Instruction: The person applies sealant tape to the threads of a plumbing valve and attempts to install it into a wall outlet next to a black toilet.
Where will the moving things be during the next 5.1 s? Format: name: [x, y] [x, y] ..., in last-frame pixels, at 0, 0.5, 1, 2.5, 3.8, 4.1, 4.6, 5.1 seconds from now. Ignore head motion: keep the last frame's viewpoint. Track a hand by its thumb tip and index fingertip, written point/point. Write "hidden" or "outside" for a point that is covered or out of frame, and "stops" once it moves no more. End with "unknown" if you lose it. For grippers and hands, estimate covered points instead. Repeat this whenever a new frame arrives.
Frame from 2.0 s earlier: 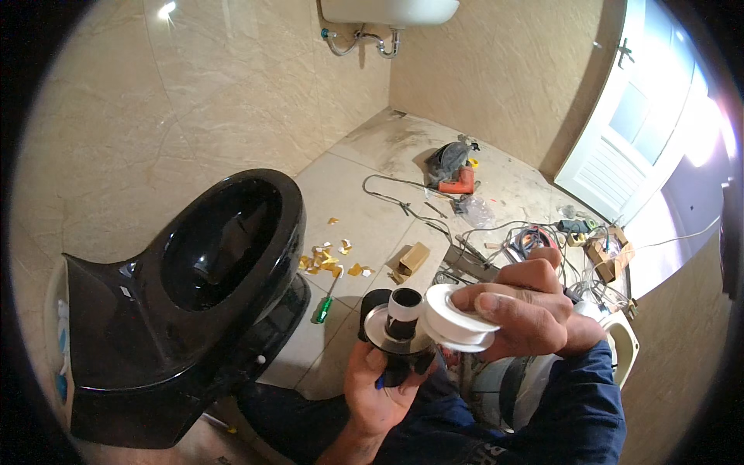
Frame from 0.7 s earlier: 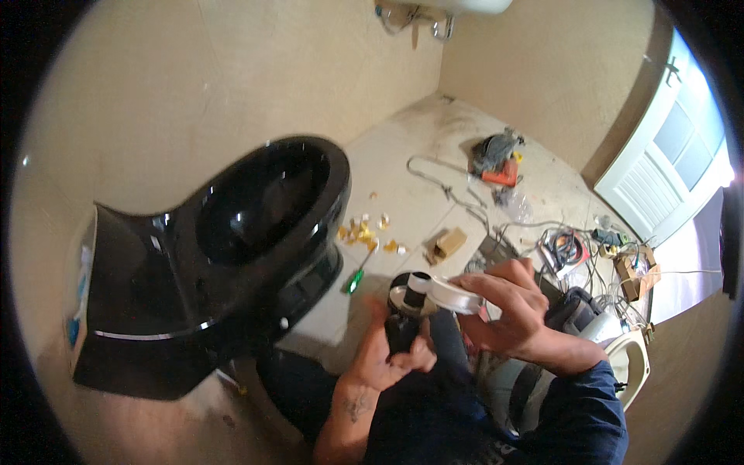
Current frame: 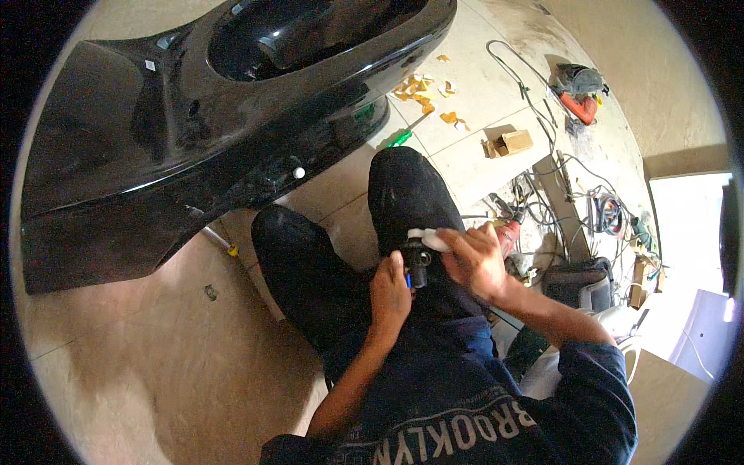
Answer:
black angle valve with chrome flange: [416, 257] [413, 249] [417, 236] [452, 234] [471, 265] [470, 276] [446, 279] [385, 212]
white thread seal tape spool: [437, 241] [451, 238] [484, 231] [517, 235] [469, 218] [467, 218] [449, 206] [462, 218]
left hand: [395, 250]/[404, 264] [428, 265]/[392, 244] [433, 251]/[396, 236] [438, 248]/[437, 230] [449, 256]/[443, 280] [458, 273]/[443, 278] [440, 287]/[421, 278] [379, 221]/[353, 217]
right hand: [449, 253]/[442, 230] [462, 253]/[458, 227] [495, 250]/[502, 217] [520, 241]/[542, 208] [499, 272]/[478, 226] [480, 246]/[471, 227] [465, 222]/[453, 210] [458, 259]/[458, 229]

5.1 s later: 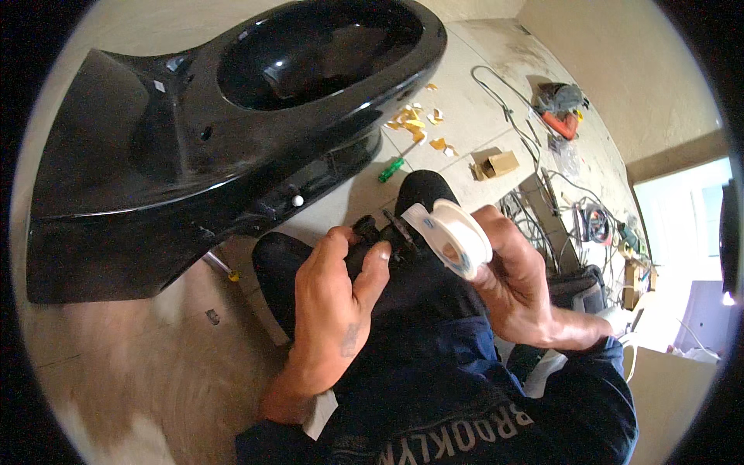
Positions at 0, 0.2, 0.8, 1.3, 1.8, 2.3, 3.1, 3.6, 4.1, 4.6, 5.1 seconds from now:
black angle valve with chrome flange: [388, 238] [378, 227] [424, 224] [451, 234] [452, 251] [462, 272] [454, 268] [461, 279] [441, 284] [447, 272] [430, 267]
white thread seal tape spool: [457, 238] [467, 249] [493, 249] [502, 244] [522, 232] [528, 248] [523, 248] [527, 252] [521, 257] [522, 245] [502, 232]
left hand: [384, 246]/[359, 243] [373, 238]/[350, 234] [380, 212]/[403, 231] [420, 230]/[453, 258] [416, 222]/[471, 268] [441, 246]/[465, 309] [471, 300]/[440, 257] [440, 295]/[471, 306] [383, 255]/[407, 341] [413, 282]/[439, 318] [395, 285]/[441, 295]
right hand: [456, 274]/[454, 248] [462, 276]/[461, 251] [499, 255]/[496, 244] [507, 236]/[505, 238] [497, 274]/[510, 235] [503, 265]/[494, 243] [502, 264]/[496, 234] [493, 273]/[486, 243] [485, 284]/[473, 249] [479, 272]/[476, 237] [456, 255]/[457, 229]

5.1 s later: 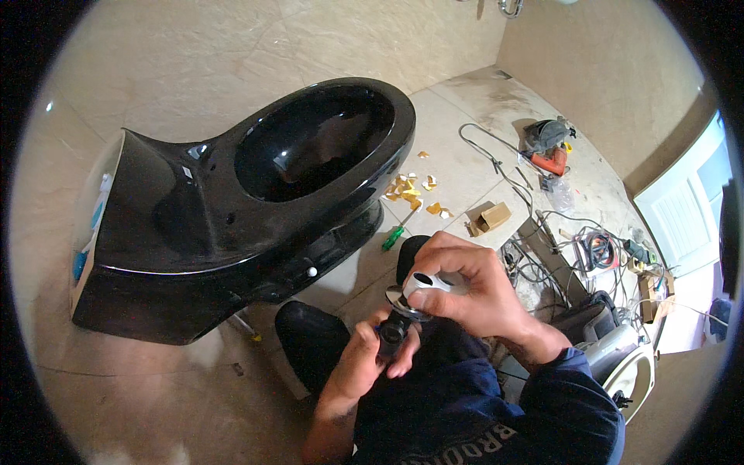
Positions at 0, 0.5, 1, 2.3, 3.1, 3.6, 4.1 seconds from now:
black angle valve with chrome flange: [401, 316] [356, 288] [346, 313] [319, 342] [328, 336] [271, 354] [263, 357]
white thread seal tape spool: [451, 282] [429, 289] [473, 227] hidden hidden hidden hidden
left hand: [368, 328]/[418, 339] [378, 296]/[369, 286] [347, 325]/[358, 304] [245, 365]/[250, 355] [315, 383]/[313, 387] [266, 371]/[268, 358] [259, 370]/[265, 364]
right hand: [413, 304]/[416, 285] [460, 275]/[403, 235] [470, 228]/[473, 221] [336, 344]/[324, 334] [346, 336]/[332, 327] [284, 356]/[276, 344] [279, 360]/[271, 347]

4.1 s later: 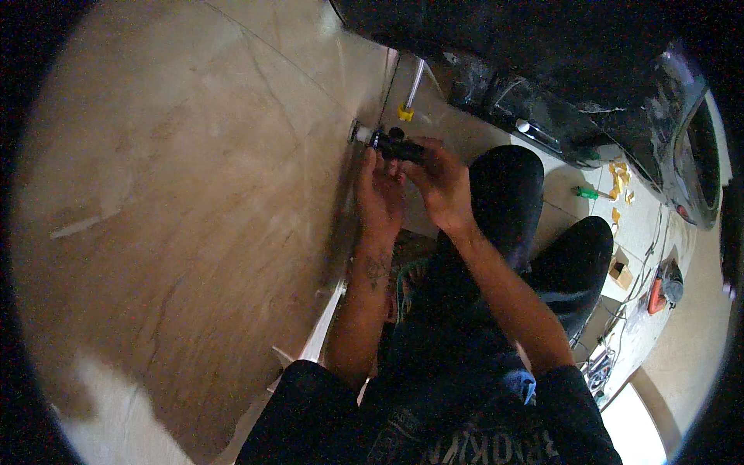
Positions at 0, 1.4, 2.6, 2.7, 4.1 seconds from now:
left hand: [364, 153]/[378, 153] [359, 152]/[371, 148] [386, 157]/[401, 149] [383, 158]/[400, 149] [363, 149]/[376, 146]

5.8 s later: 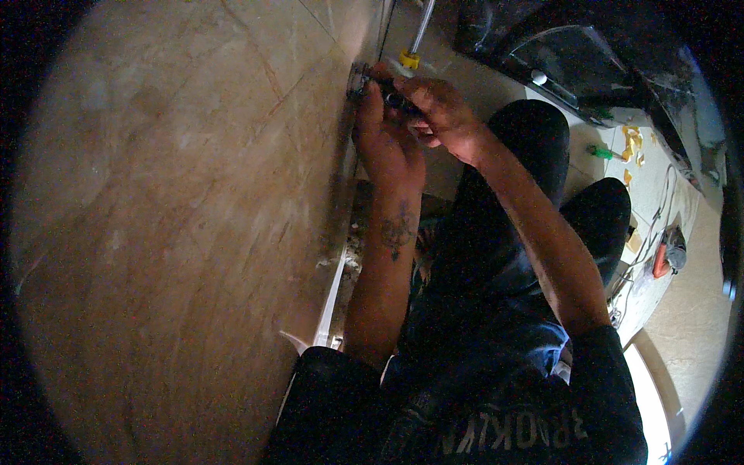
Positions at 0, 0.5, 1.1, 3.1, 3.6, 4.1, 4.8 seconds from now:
black angle valve with chrome flange: [391, 93] [385, 90] [407, 93] [405, 94] [400, 84] [394, 86] [391, 94]
left hand: [366, 89]/[384, 72] [366, 86]/[378, 73] [376, 79]/[389, 69] [378, 84]/[397, 73] [372, 81]/[392, 72] [376, 78]/[390, 70] [352, 102]/[382, 100]
right hand: [400, 88]/[398, 99] [398, 111]/[398, 79] [408, 107]/[407, 86] [423, 83]/[406, 89] [390, 98]/[388, 69] [400, 75]/[393, 75] [402, 75]/[395, 91]

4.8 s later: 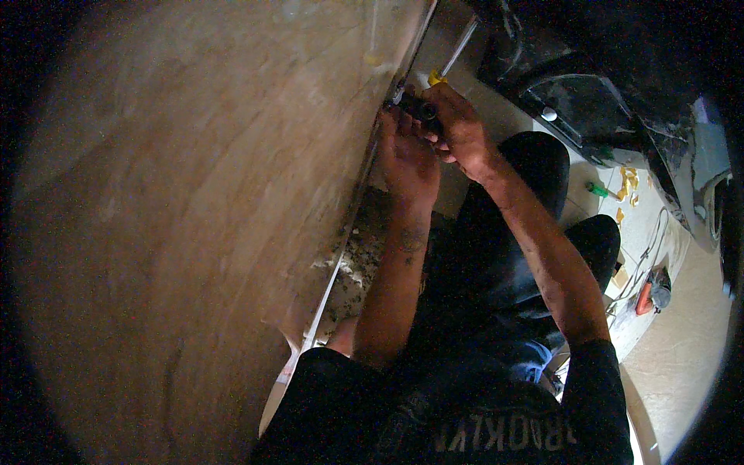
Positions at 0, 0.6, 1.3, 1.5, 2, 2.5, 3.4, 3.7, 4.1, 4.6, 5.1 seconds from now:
black angle valve with chrome flange: [417, 110] [423, 108] [423, 112] [417, 108] [414, 113] [406, 109] [412, 101] [424, 124] [423, 115] [428, 115] [431, 123]
left hand: [381, 111]/[408, 115] [393, 98]/[421, 107] [400, 114]/[419, 108] [392, 132]/[403, 102] [393, 140]/[415, 128] [393, 145]/[398, 128] [393, 105]/[403, 98] [401, 117]/[412, 105] [406, 109]/[414, 96] [401, 106]/[407, 90] [409, 103]/[427, 98]
right hand: [430, 95]/[420, 108] [428, 105]/[424, 94] [423, 127]/[422, 106] [409, 122]/[419, 96] [411, 110]/[404, 109] [403, 127]/[420, 91] [397, 109]/[411, 117] [416, 106]/[412, 118] [430, 135]/[434, 93] [425, 131]/[421, 111] [440, 96]/[425, 120]

